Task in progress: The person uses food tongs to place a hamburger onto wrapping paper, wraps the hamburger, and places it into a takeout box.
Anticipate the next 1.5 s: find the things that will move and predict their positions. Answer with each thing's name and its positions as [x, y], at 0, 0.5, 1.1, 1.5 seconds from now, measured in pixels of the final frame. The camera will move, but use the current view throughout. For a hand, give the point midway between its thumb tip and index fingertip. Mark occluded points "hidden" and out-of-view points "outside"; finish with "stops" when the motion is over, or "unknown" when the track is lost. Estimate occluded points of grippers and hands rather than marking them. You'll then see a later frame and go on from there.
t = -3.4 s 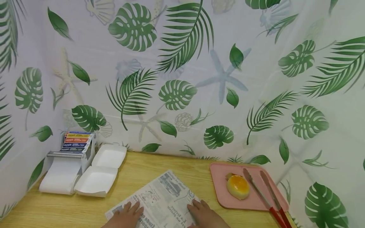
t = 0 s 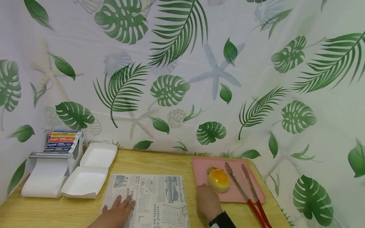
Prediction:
right hand: [204, 189] [202, 187] [246, 195] [250, 198]

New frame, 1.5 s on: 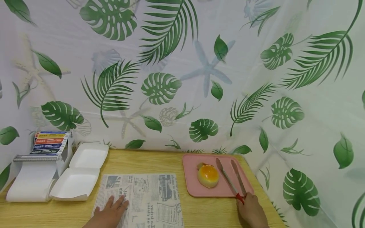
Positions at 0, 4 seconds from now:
metal tongs with red handles: [237, 189] [188, 211]
right hand: [243, 193] [203, 212]

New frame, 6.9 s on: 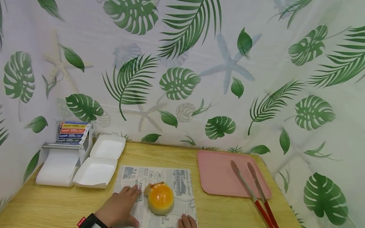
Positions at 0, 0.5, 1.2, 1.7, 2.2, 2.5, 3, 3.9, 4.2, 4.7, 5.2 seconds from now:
newsprint-patterned wrapping paper: [155, 178] [154, 179] [153, 212] [153, 212] [154, 213] [168, 174] [167, 175] [168, 176] [178, 191] [172, 194] [171, 197]
left hand: [150, 200] [147, 201] [146, 211] [146, 210] [145, 206] [154, 175] [169, 156] [172, 156] [169, 171] [168, 191] [168, 202]
right hand: [182, 216] [188, 211] [190, 201] [191, 201] [193, 200] [194, 200] [193, 195] [193, 200] stops

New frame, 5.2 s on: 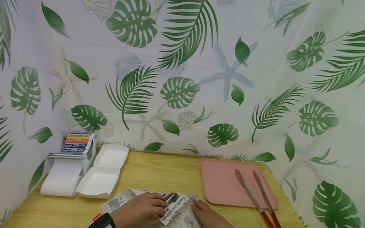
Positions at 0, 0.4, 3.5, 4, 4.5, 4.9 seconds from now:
newsprint-patterned wrapping paper: [173, 206] [173, 208] [159, 212] [160, 207] [159, 206] [162, 207]
right hand: [196, 209] [196, 208] [181, 204] [180, 192] [182, 189] [182, 188]

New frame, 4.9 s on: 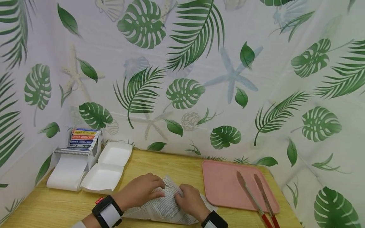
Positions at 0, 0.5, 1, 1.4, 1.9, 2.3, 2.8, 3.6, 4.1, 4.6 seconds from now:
newsprint-patterned wrapping paper: [164, 206] [169, 205] [171, 205] [172, 205] [173, 205] [174, 205] [175, 206] [175, 206] [171, 205] [171, 205]
left hand: [172, 186] [173, 193] [173, 191] [174, 193] [173, 193] [173, 193] [176, 194] stops
right hand: [184, 188] [186, 186] [186, 188] [189, 191] [193, 193] [194, 193] [195, 199] [196, 200] [179, 190] [177, 194]

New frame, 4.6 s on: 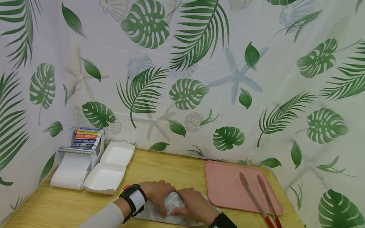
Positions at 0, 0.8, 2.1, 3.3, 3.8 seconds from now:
newsprint-patterned wrapping paper: [173, 206] [174, 206] [171, 210] [175, 212] [177, 214]
left hand: [179, 197] [177, 198] [172, 202] [177, 203] [178, 203]
right hand: [179, 194] [183, 197] [186, 206] [191, 206] [204, 206]

